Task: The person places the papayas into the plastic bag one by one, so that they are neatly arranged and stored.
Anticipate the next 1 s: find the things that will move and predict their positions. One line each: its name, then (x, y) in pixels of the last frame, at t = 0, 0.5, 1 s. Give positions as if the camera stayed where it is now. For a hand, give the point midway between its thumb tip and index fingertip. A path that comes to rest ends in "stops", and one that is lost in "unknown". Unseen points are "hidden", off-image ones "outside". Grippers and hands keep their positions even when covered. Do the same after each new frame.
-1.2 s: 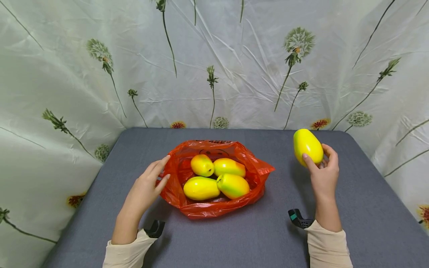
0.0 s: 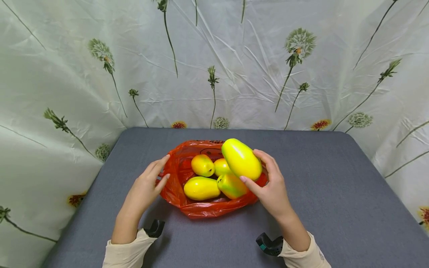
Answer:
yellow papaya: (241, 159) (216, 171) (199, 169)
right hand: (246, 166) (218, 175) (199, 171)

